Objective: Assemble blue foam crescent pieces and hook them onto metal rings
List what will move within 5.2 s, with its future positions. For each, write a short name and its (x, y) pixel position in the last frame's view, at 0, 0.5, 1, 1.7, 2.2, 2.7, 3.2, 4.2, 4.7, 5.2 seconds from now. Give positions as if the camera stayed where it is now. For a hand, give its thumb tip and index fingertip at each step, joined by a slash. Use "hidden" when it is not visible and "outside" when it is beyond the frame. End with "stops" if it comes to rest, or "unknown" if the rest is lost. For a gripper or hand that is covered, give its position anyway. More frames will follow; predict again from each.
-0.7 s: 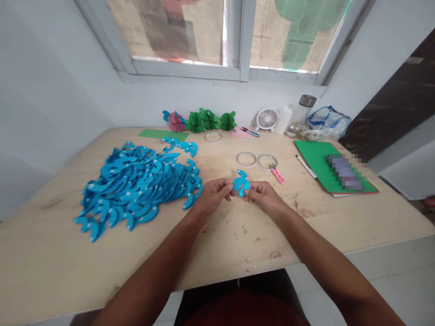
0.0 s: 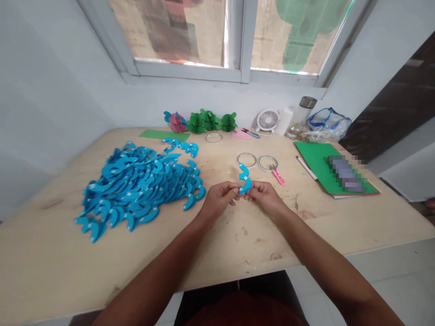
blue foam crescent piece: (195, 197) (195, 197) (195, 197) (195, 197) (195, 197) (195, 197) (195, 197) (195, 197) (200, 188) (217, 182)
left hand: (238, 190)/(242, 190) (239, 190)/(242, 189) (239, 190)/(239, 190) (240, 193)/(240, 198) (237, 191)/(241, 194) (239, 191)/(243, 195) (239, 191)/(244, 193) (239, 194)/(244, 189) (201, 197)/(200, 195) (216, 197)/(215, 192)

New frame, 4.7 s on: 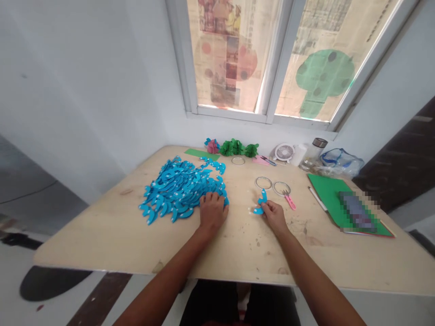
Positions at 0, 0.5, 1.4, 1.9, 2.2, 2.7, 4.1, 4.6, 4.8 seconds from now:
blue foam crescent piece: (225, 199) (240, 196) (255, 202) stops
left hand: (226, 206)/(224, 205) (237, 207)/(238, 203) (254, 211)/(255, 208) (253, 212)/(255, 208) (254, 213)/(255, 209) (251, 202)/(253, 198) (252, 206)/(254, 201) (251, 203)/(252, 204) (251, 204)/(251, 206)
right hand: (261, 203)/(263, 212) (260, 204)/(261, 211) (257, 199)/(258, 208) (259, 199)/(260, 211) (256, 200)/(257, 210) stops

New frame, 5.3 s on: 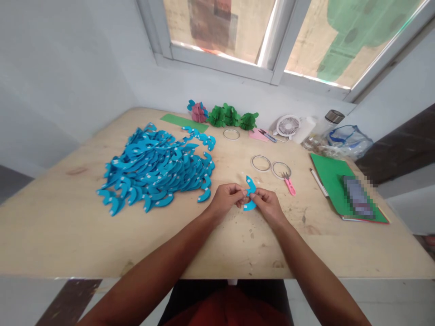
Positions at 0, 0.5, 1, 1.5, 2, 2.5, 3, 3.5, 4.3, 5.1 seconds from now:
left hand: (248, 193)/(246, 196) (250, 196)/(248, 201) (250, 197)/(248, 201) (252, 198)/(249, 202) (253, 198)/(250, 202) (248, 195)/(247, 197) (247, 192)/(248, 195) (250, 196)/(251, 198) (247, 195)/(247, 198) (213, 232)/(206, 245)
right hand: (250, 194)/(250, 202) (253, 193)/(253, 197) (254, 191)/(253, 196) (255, 191)/(254, 196) (255, 192)/(253, 196) (251, 194)/(253, 200) (253, 192)/(254, 199) (252, 193)/(253, 199) (253, 191)/(256, 199) (255, 190)/(258, 197)

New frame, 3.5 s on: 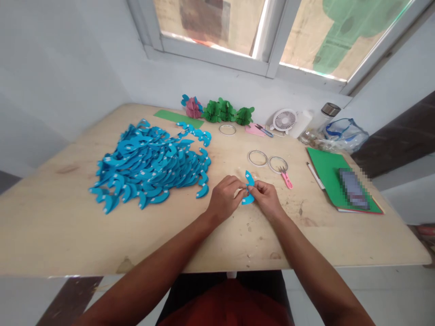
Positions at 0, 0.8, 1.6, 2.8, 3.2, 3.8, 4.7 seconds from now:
left hand: (246, 190)/(248, 193) (244, 189)/(243, 193) (209, 227)/(202, 239) unknown

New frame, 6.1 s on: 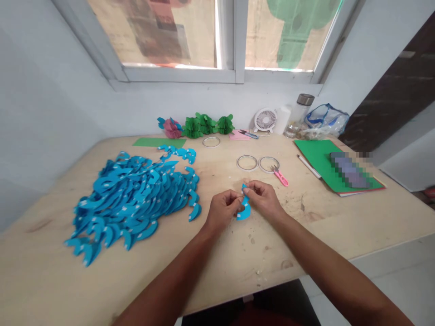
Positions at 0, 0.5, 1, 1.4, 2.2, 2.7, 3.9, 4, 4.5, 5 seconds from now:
left hand: (244, 199)/(243, 203) (242, 199)/(241, 203) (240, 201)/(244, 203) (239, 201)/(243, 205) (241, 201)/(245, 204) (241, 197)/(242, 200) (235, 193)/(235, 194) (235, 194)/(235, 195) (236, 195)/(238, 200) (234, 193)/(235, 186)

